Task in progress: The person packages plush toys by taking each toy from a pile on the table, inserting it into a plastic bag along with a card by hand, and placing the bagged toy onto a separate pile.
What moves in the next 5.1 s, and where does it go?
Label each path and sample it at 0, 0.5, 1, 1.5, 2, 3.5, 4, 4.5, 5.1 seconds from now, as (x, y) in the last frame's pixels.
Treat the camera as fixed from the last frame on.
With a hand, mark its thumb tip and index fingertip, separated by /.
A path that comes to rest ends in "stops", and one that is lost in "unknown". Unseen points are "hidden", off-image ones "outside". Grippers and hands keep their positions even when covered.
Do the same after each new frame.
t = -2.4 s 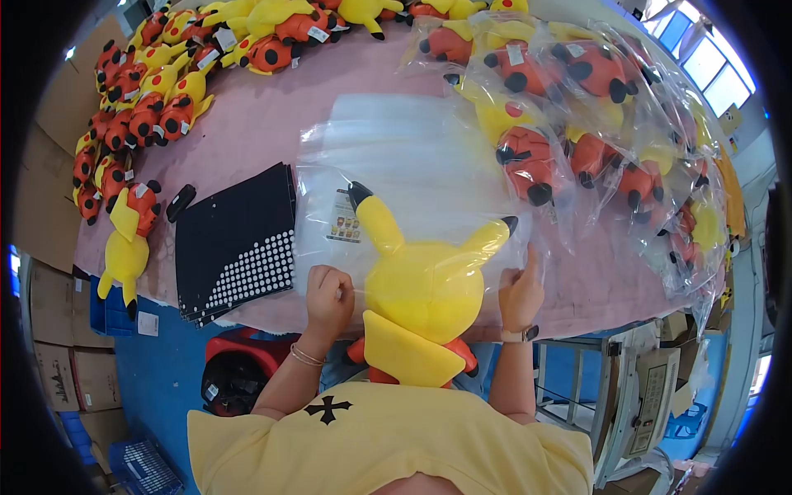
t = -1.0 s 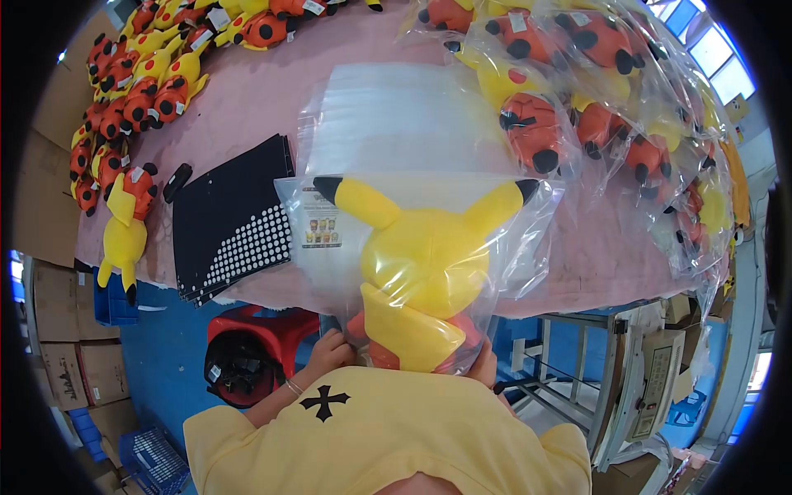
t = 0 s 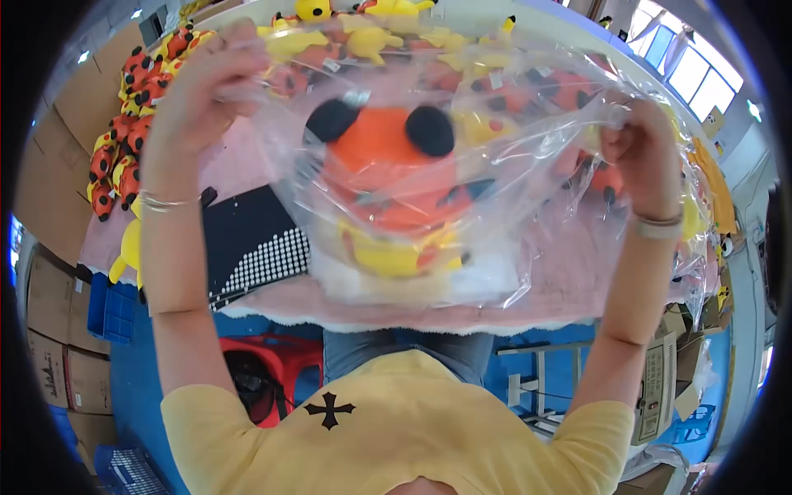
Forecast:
Pikachu plush in orange suit: (394, 192) (413, 218) outside (579, 50) (487, 35) stops
clear plastic bag: (408, 173) (419, 157) outside (591, 65) (489, 36) stops
Pikachu plush in orange suit: (210, 113) (210, 113) (210, 113) (210, 113) (210, 113) (219, 92) (263, 143) (485, 252) (477, 291)
left hand: (246, 61)/(258, 33) (258, 34)/(268, 30) outside (492, 178)/(506, 161) (321, 217)/(326, 205) (206, 103)/(200, 102) (227, 172)/(214, 167) (383, 308)/(375, 282) (416, 327)/(432, 319)
right hand: (625, 108)/(607, 99) (616, 43)/(607, 43) unknown

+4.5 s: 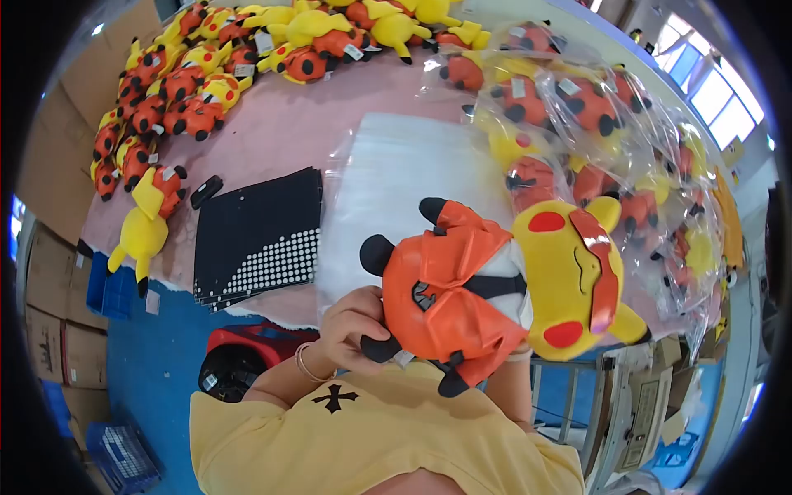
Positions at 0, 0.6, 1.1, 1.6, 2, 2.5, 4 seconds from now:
Pikachu plush in orange suit: (501, 287) (488, 317) (430, 326) (429, 314) stops
clear plastic bag: hidden hidden (432, 224) (432, 224) (429, 218) (428, 225) (415, 231)
left hand: (391, 358)/(385, 334) (421, 356)/(437, 347) (373, 363)/(380, 360) (378, 290)/(384, 275) (383, 279)/(392, 270) (389, 264)/(395, 260) (394, 241)/(392, 237)
right hand: (491, 298)/(494, 276) (492, 356)/(499, 329) (446, 364)/(448, 326) (473, 326)/(466, 306) (469, 290)/(466, 271) (472, 286)/(471, 276) (473, 268)/(475, 260)

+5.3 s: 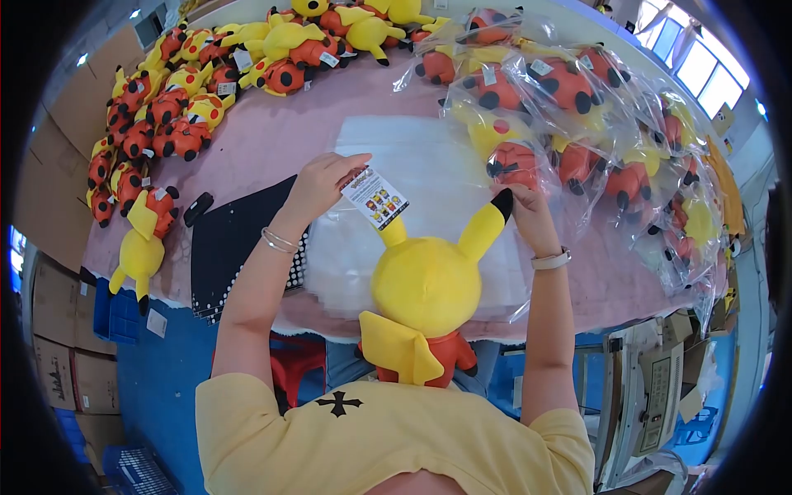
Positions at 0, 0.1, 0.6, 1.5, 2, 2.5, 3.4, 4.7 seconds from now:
clear plastic bag: (418, 223) (420, 224) (424, 222) (425, 230) (422, 242) (423, 255) (418, 259) (420, 250)
left hand: (346, 182)/(365, 164) (345, 186)/(363, 168) (345, 190)/(364, 177) (347, 230)/(355, 225) (374, 309)/(372, 306) (353, 314)/(342, 311) (348, 295)/(341, 303) (385, 278)/(388, 272)
right hand: (504, 197)/(495, 190) (508, 199)/(499, 191) (512, 193)/(507, 175) (508, 235)/(504, 226) (484, 298)/(485, 288) (502, 317)/(505, 311) (487, 318)/(495, 307) (482, 318)/(487, 310)

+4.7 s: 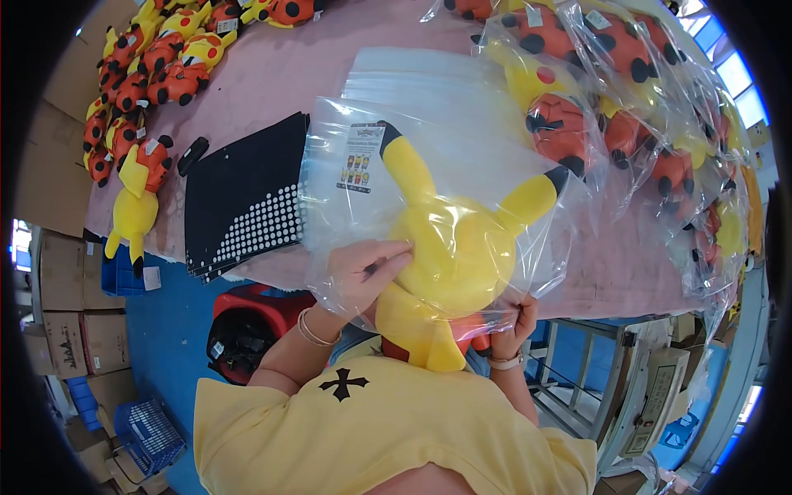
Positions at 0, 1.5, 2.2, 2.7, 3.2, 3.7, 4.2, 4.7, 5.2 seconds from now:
Pikachu plush in orange suit: (445, 282) (442, 265) (414, 200) hidden (536, 23) stops
clear plastic bag: (441, 223) (443, 217) (463, 82) hidden (640, 19) (538, 30) stops
left hand: (393, 257)/(397, 248) (343, 323)/(349, 347) unknown
right hand: (504, 304)/(511, 296) (509, 358)/(519, 363) unknown

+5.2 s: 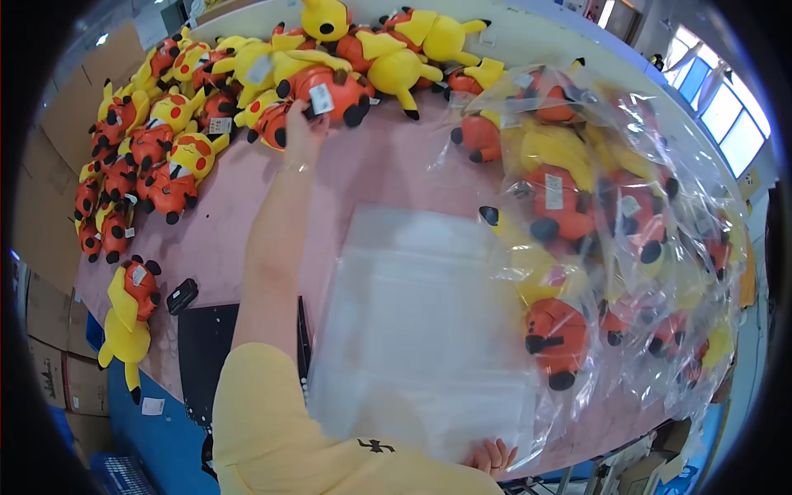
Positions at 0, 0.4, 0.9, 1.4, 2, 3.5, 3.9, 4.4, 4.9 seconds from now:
Pikachu plush in orange suit: (314, 82) outside outside outside outside (423, 488) (419, 477) stops
clear plastic bag: hidden hidden hidden hidden hidden (427, 433) (429, 415) stops
left hand: (304, 102)/(309, 101) (269, 414)/(278, 395) outside outside outside outside (375, 457)/(384, 451) (380, 451)/(388, 444) (390, 446)/(395, 439)
right hand: (477, 454)/(478, 451) (473, 492)/(483, 484) outside/(462, 488) outside outside/(455, 488) outside/(449, 487) outside/(475, 475) (466, 465)/(467, 452) (471, 455)/(472, 443)

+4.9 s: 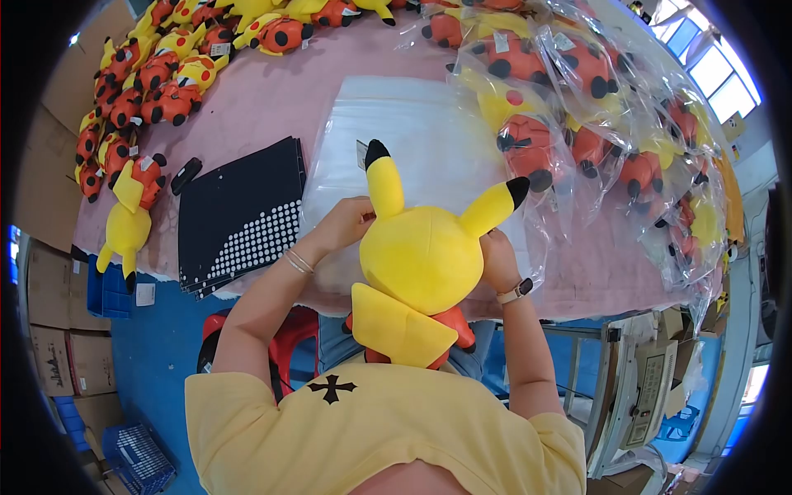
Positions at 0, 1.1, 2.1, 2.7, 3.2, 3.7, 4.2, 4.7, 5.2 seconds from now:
clear plastic bag: (415, 188) (417, 188) (408, 204) (416, 209) (429, 215) (427, 235) (424, 212) (423, 216) (426, 236)
left hand: (379, 219)/(384, 215) (371, 246)/(385, 228) (364, 191)/(367, 184) (356, 152)/(370, 145) (358, 233)/(371, 232) (349, 293)/(357, 293) (337, 230)/(336, 219) (335, 245)/(337, 227) (321, 294)/(333, 277)
right hand: (467, 246)/(466, 233) (468, 242)/(467, 232) (492, 206)/(494, 198) (529, 194)/(528, 180) (532, 246)/(526, 247) (479, 303)/(481, 302) (498, 253)/(507, 247) (491, 298)/(491, 297) (483, 332)/(484, 331)

